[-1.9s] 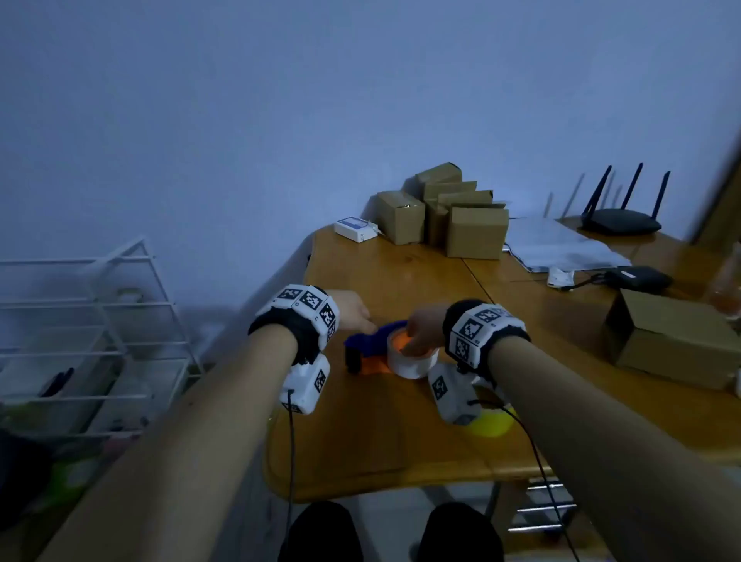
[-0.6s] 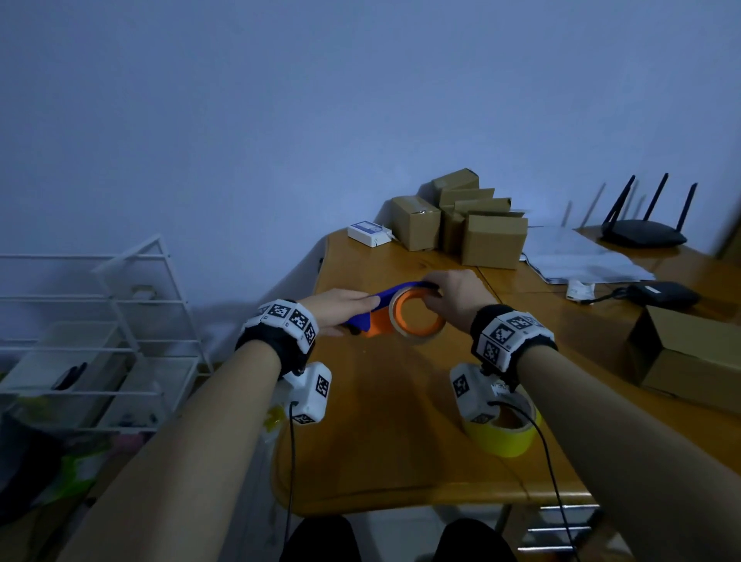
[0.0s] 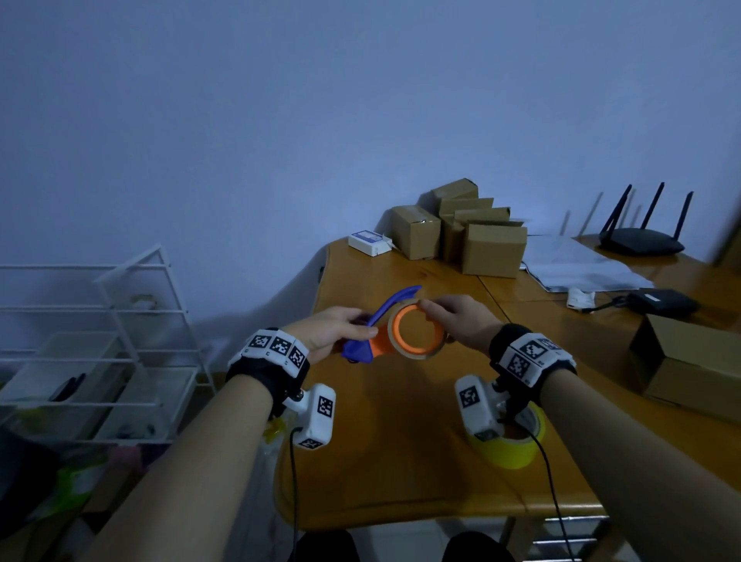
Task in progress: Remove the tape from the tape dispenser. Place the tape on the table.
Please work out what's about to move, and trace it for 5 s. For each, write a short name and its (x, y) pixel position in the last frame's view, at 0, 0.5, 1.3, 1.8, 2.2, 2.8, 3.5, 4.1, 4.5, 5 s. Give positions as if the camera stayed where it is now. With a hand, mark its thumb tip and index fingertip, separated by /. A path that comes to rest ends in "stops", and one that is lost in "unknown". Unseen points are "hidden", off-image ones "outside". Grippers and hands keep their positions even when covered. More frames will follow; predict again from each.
blue and orange tape dispenser: (382, 333) (377, 335) (364, 349) (356, 348) (359, 337) (361, 331) (377, 346) (381, 349) (365, 346) (373, 348)
thin whitish tape roll: (417, 330) (413, 330) (404, 347) (403, 335) (425, 295) (443, 328) (435, 356) (437, 364) stops
left hand: (380, 334)/(383, 327) (375, 332)/(374, 317) (374, 338)/(371, 331) (367, 334)/(366, 325) (367, 330)/(366, 323) (366, 329)/(359, 310) (371, 337)/(363, 326) (369, 332)/(361, 343) (365, 337)/(355, 345) (369, 334)/(353, 353)
right hand: (420, 299)/(422, 309) (421, 299)/(418, 314) (416, 312)/(418, 319) (413, 304)/(416, 310) (447, 281)/(441, 299) (463, 336)/(470, 347) (451, 349)/(464, 362) (486, 372)/(488, 379) (486, 374)/(491, 373) (493, 381)/(492, 381)

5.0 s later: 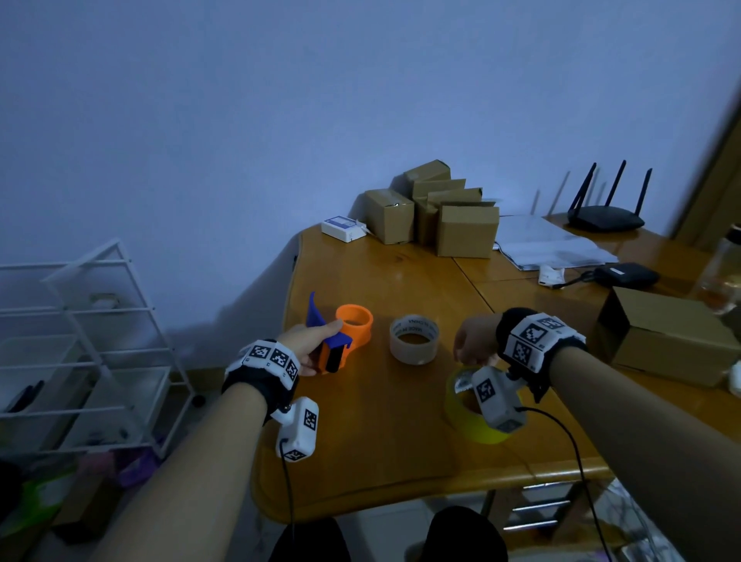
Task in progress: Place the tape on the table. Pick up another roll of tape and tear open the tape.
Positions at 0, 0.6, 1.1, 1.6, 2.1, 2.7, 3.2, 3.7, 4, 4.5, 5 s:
blue and orange tape dispenser: (342, 333) (326, 343) (336, 346) stops
yellow tape roll: (474, 409) (465, 412) (449, 400) (389, 321) (397, 312) (382, 319) (368, 330) (390, 303) (395, 289) (384, 284) (382, 288)
left hand: (344, 320)/(329, 341) (340, 328)/(324, 346) (333, 292)/(322, 307) (386, 278)/(390, 299) (395, 307)/(405, 301) (385, 288)/(393, 296) (372, 274)/(378, 290) (369, 283)/(373, 283) (370, 286)/(373, 294) (393, 333)/(408, 314) (388, 332)/(401, 319)
right hand: (470, 361)/(469, 360) (464, 375)/(462, 357) (455, 370)/(471, 364) (407, 291)/(406, 289) (416, 288)/(413, 292) (404, 301)/(409, 310) (382, 315)/(373, 284) (388, 301)/(403, 277) (387, 295)/(413, 274) (374, 295)/(400, 278) (400, 286)/(392, 281)

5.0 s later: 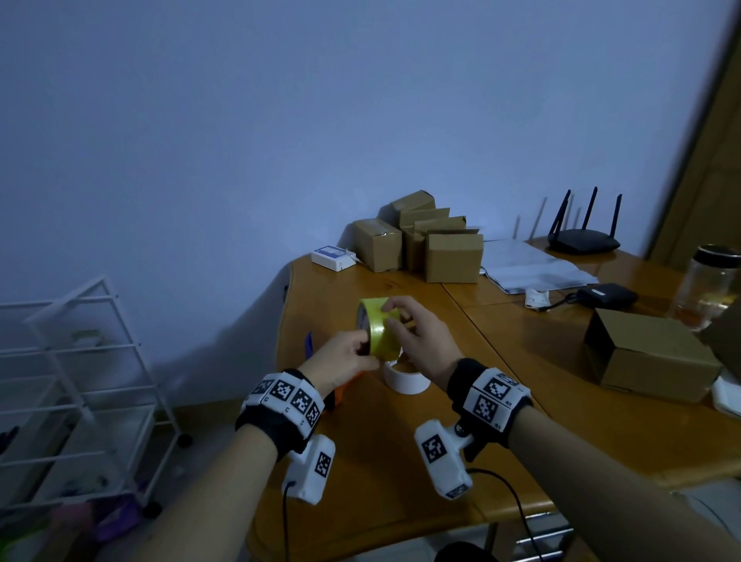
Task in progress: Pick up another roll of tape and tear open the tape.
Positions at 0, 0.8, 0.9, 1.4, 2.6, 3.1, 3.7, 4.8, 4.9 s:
left hand: (383, 363)/(395, 349) (384, 350)/(390, 347) (385, 353)/(391, 349) (384, 356)/(380, 364) (388, 346)/(390, 347) (400, 351)/(381, 361) (387, 348)/(391, 348) (385, 352)/(389, 357) (384, 350)/(390, 355)
right hand: (392, 317)/(384, 311) (388, 321)/(387, 322) (389, 321)/(388, 325) (390, 324)/(391, 323) (389, 325)/(384, 318) (397, 325)/(393, 326) (393, 325)/(386, 315) (392, 330)/(379, 310) (388, 331)/(379, 318)

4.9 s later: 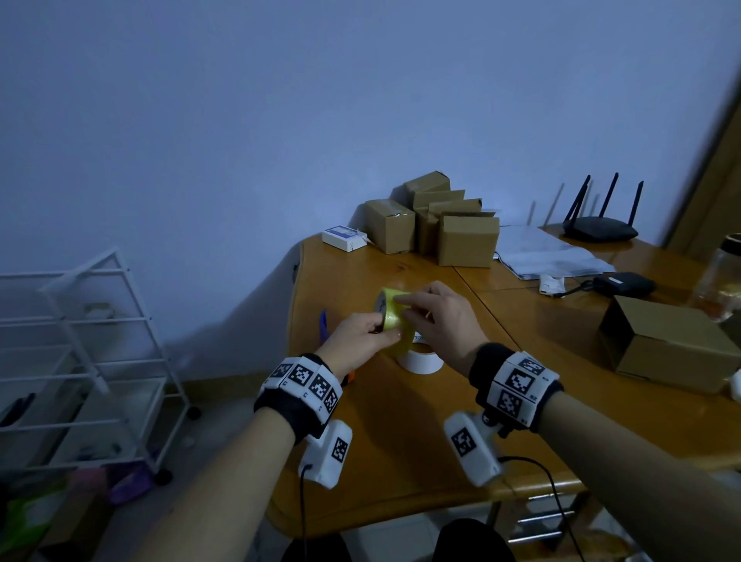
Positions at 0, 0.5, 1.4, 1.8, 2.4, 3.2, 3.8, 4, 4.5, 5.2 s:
right hand: (407, 310)/(397, 296) (405, 306)/(399, 301) (397, 302)/(392, 312) (398, 308)/(394, 312) (400, 304)/(397, 311) (400, 308)/(401, 316) (393, 312)/(402, 317) (392, 316)/(401, 317) (392, 301)/(388, 312) (387, 296)/(397, 297)

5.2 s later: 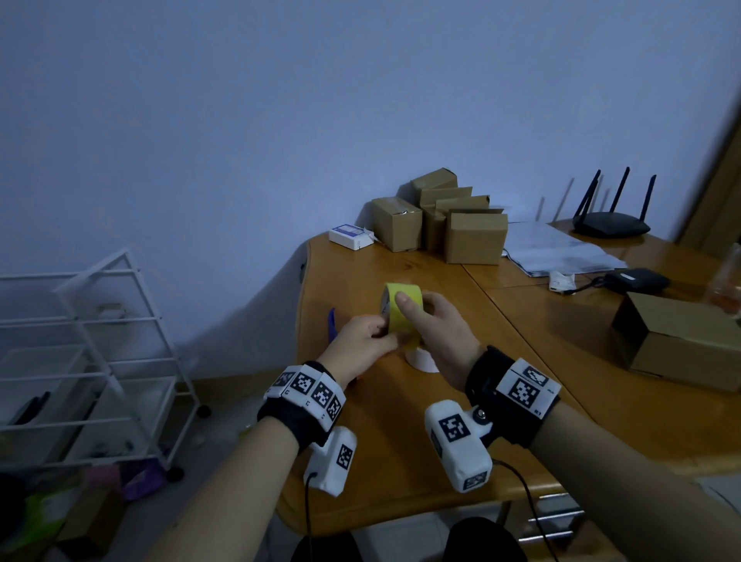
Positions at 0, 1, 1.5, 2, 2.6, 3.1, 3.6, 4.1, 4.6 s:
yellow tape roll: (402, 311) (403, 314) (403, 330) (406, 334) (400, 328) (397, 331) (390, 327) (395, 333) (390, 325)
left hand: (411, 331)/(409, 336) (414, 334)/(414, 342) (409, 341)/(416, 338) (414, 348)/(417, 351) (410, 348)/(403, 361) (408, 351)/(396, 366) (405, 342)/(389, 359) (408, 353)/(396, 363) (405, 339)/(395, 351)
right hand: (395, 294)/(405, 295) (414, 307)/(414, 309) (414, 310)/(414, 318) (414, 321)/(412, 322) (414, 324)/(414, 325) (414, 324)/(416, 314) (406, 327)/(409, 322) (419, 337)/(416, 335) (411, 327)/(410, 330)

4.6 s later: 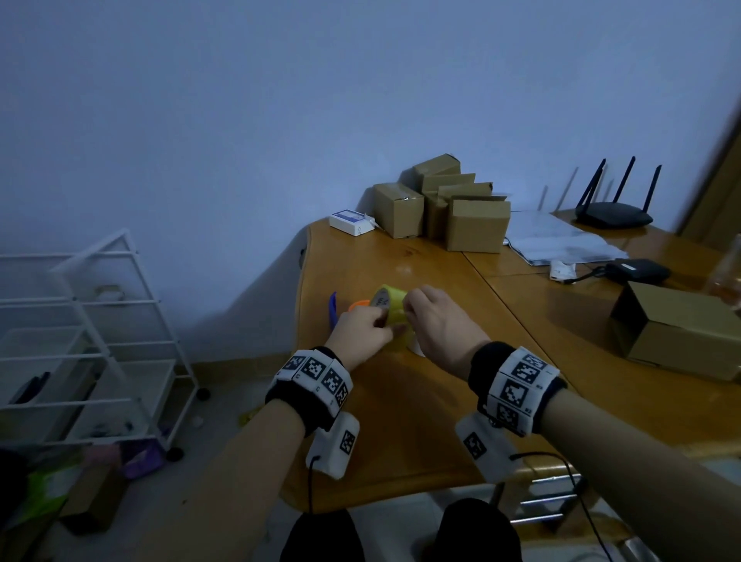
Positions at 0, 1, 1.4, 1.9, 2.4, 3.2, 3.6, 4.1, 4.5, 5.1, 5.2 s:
yellow tape roll: (390, 309) (400, 321) (404, 323) (401, 326) (400, 329) (401, 329) (398, 340) (397, 347) (402, 335) (409, 333) (410, 333)
left hand: (405, 324)/(395, 335) (411, 321)/(406, 331) (410, 325)/(414, 334) (405, 327)/(404, 337) (406, 329)/(396, 341) (407, 331)/(405, 339) (409, 332)/(404, 345) (412, 338)/(386, 355) (416, 321)/(387, 338) (416, 333)/(412, 327) (416, 334)/(413, 326)
right hand: (411, 311)/(410, 314) (410, 304)/(408, 305) (418, 291)/(416, 295) (414, 291)/(415, 294) (415, 296)/(415, 299) (409, 298)/(407, 301) (410, 302)/(406, 304) (411, 309)/(407, 313) (417, 289)/(415, 293) (418, 297)/(414, 289) (418, 297)/(414, 287)

